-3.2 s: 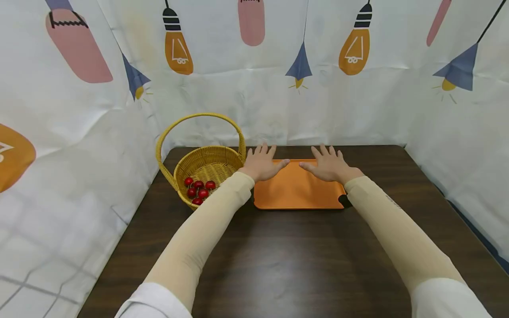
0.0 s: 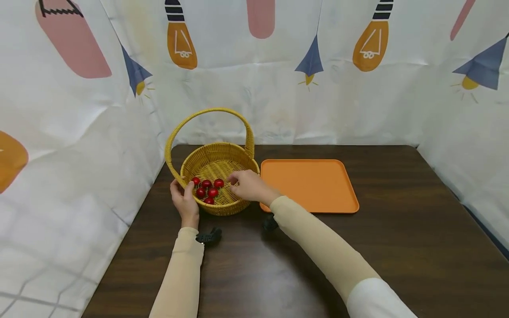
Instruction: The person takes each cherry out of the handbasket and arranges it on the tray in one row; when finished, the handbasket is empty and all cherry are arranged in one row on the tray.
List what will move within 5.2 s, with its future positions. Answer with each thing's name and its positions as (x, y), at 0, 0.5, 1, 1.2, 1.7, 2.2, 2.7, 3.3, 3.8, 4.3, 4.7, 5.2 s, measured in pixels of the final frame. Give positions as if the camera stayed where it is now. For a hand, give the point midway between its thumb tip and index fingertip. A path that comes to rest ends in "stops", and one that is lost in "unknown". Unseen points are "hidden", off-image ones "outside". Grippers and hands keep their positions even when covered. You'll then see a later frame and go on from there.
red cherry: (212, 193) (212, 193) (212, 193) (210, 193) (213, 196) (215, 198) (212, 200) (224, 186) (238, 182) (256, 175) (269, 174) (272, 180)
right hand: (218, 187) (210, 200) (208, 204) (203, 201) (202, 204) (204, 206) (202, 203) (215, 190) (231, 185) (250, 178) (262, 176) (265, 181)

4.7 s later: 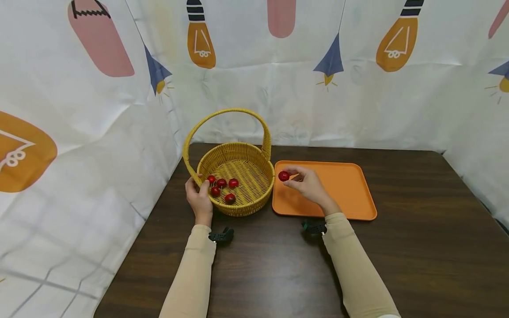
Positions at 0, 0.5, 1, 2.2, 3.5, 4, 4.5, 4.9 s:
red cherry: (284, 176) (287, 181) (284, 184) stops
right hand: (276, 178) (279, 183) (277, 186) (279, 177) (224, 194) (220, 198) (221, 204) (222, 204)

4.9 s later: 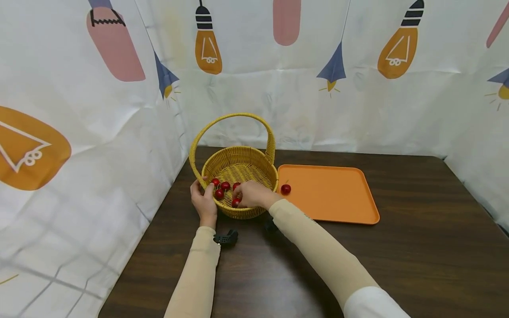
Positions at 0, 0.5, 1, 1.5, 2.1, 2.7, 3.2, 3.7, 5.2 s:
red cherry: (236, 201) (233, 193) (248, 183) (267, 176) (293, 169) (302, 182) (300, 187) (297, 189) hidden
right hand: (227, 206) (223, 197) (236, 186) (257, 178) (284, 171) (294, 184) (293, 188) (290, 191) (263, 182)

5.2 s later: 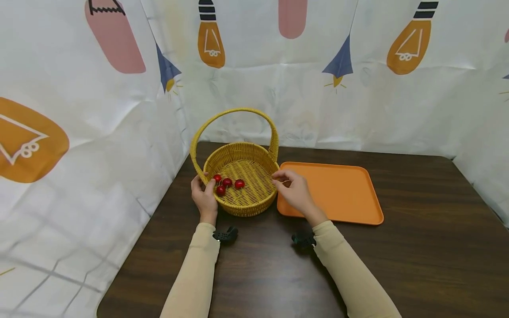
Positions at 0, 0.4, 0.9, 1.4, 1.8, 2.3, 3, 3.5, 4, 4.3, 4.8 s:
red cherry: (239, 184) (239, 184) (239, 184) (239, 184) (239, 187) (240, 190) (260, 175) (278, 174) (305, 163) (315, 164) (317, 172)
right hand: (265, 180) (255, 183) (237, 185) (227, 180) (226, 189) (228, 191) (248, 176) (266, 175) (295, 163) (305, 164) (309, 172)

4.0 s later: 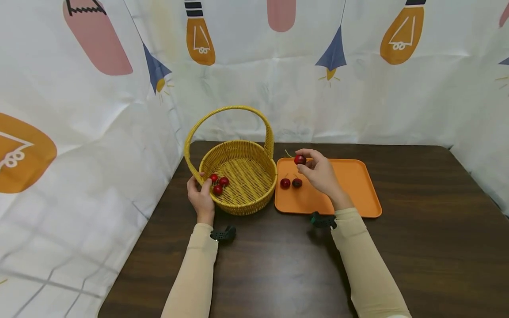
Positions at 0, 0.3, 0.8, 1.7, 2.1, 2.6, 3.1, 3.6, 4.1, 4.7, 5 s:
red cherry: (300, 160) (311, 160) (313, 167) (311, 183) stops
right hand: (290, 160) (300, 160) (305, 168) (302, 185) (300, 185) (301, 182) (283, 172) (261, 179) (249, 186) (232, 185) (218, 187)

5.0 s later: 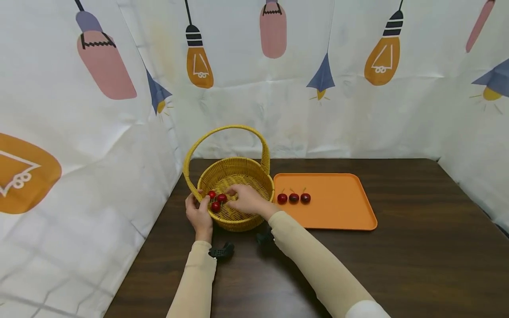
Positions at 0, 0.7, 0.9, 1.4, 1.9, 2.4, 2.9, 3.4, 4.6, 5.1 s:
red cherry: (216, 207) (215, 207) (215, 207) (218, 211) (223, 212) (231, 209) (240, 198) (252, 193) (318, 180) (323, 188)
red cherry: (222, 198) (222, 197) (222, 196) (222, 195) (226, 196) (230, 196) (234, 196) stops
right hand: (216, 201) (207, 214) (207, 214) (208, 215) (212, 219) (219, 213) (230, 201) (243, 194) (310, 181) (316, 190)

